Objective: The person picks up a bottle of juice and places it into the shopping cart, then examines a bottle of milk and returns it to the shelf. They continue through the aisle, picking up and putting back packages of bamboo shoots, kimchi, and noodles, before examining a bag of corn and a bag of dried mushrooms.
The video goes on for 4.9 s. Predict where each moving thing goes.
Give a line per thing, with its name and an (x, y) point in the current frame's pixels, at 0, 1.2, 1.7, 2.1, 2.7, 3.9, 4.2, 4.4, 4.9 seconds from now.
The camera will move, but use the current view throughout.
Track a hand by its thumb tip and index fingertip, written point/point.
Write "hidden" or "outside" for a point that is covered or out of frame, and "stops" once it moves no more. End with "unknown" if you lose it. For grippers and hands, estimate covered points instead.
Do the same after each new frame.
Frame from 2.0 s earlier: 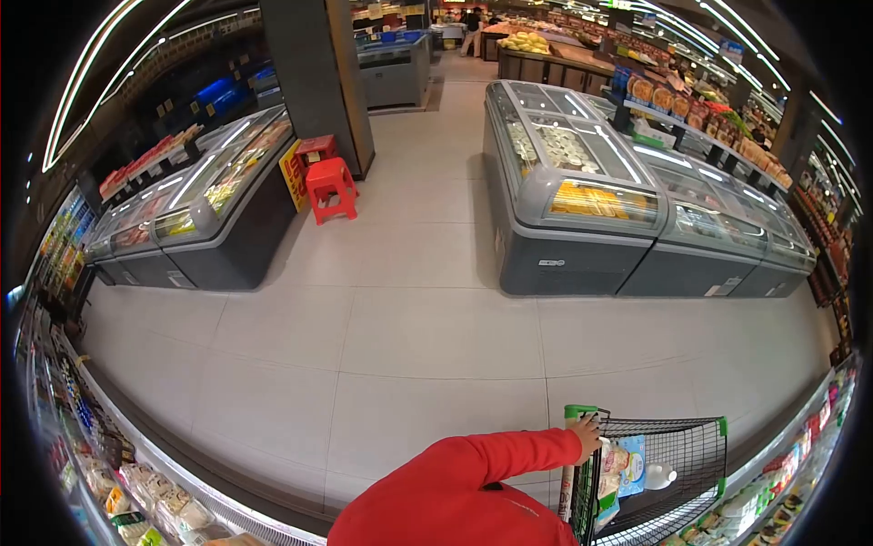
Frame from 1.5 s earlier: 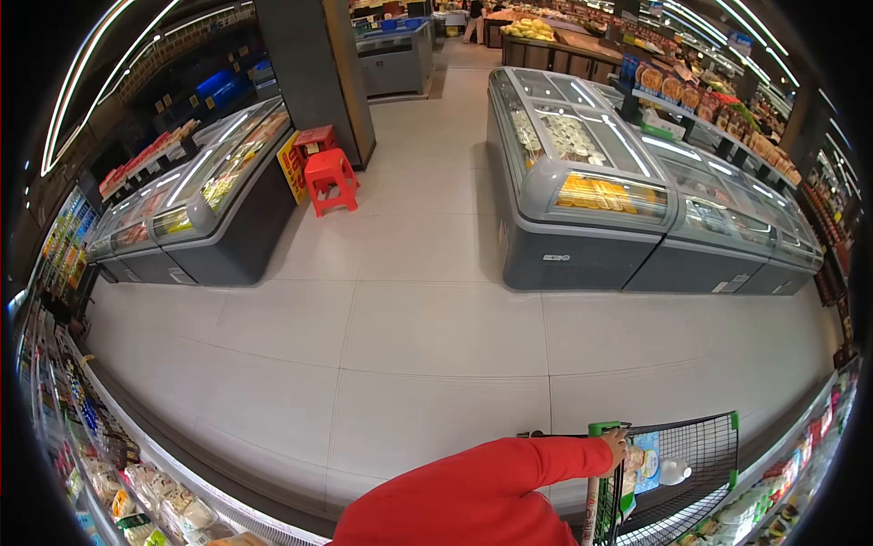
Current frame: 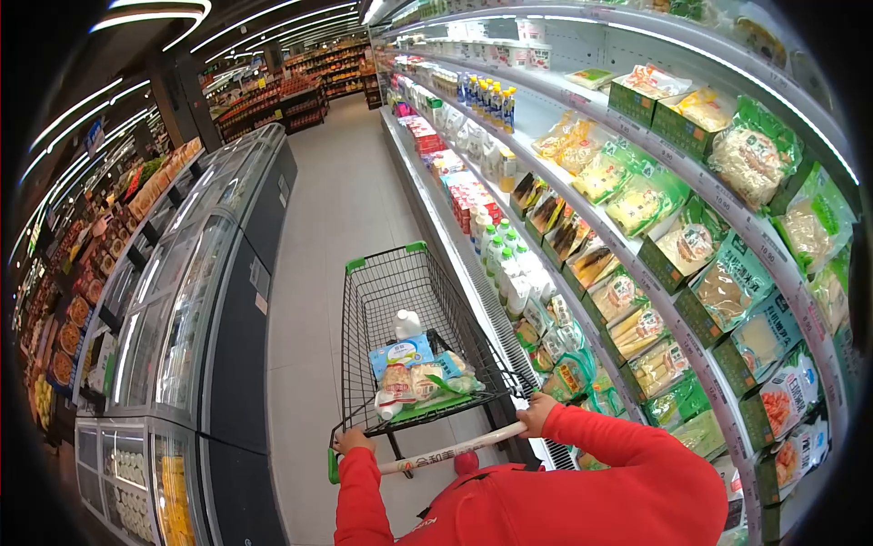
black wire shopping cart with green corners: (409, 348) (404, 305) (407, 294) (410, 297) stops
light green bag of sliced bamboo shoots: (816, 222) (816, 222) (816, 222) (816, 222) (816, 222) (816, 222) (816, 222) (816, 222) (823, 204)
left hand: (369, 443)/(365, 436) (359, 363)/(358, 357) (359, 361)/(357, 356) (361, 361)/(353, 354) (362, 362)/(360, 358) (409, 340)/(407, 334) (417, 334)/(416, 329) unknown
right hand: (522, 434)/(527, 420) (495, 349)/(501, 339) (493, 348)/(502, 339) (496, 347)/(503, 339) (495, 351)/(502, 341) (620, 294)/(619, 288) (809, 265)/(808, 259) unknown

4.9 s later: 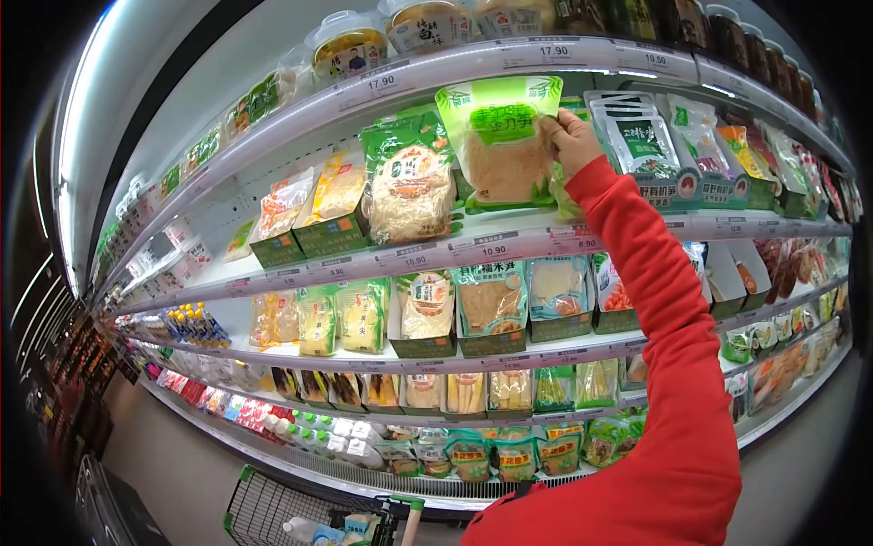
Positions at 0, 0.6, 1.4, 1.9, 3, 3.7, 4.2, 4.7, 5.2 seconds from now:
light green bag of sliced bamboo shoots: (503, 142) (449, 296) outside outside outside outside outside outside outside
left hand: outside/(330, 543) (442, 367)/(431, 335) outside outside outside outside outside outside outside
right hand: (543, 120)/(535, 123) (447, 250)/(439, 257) outside outside outside outside outside outside outside

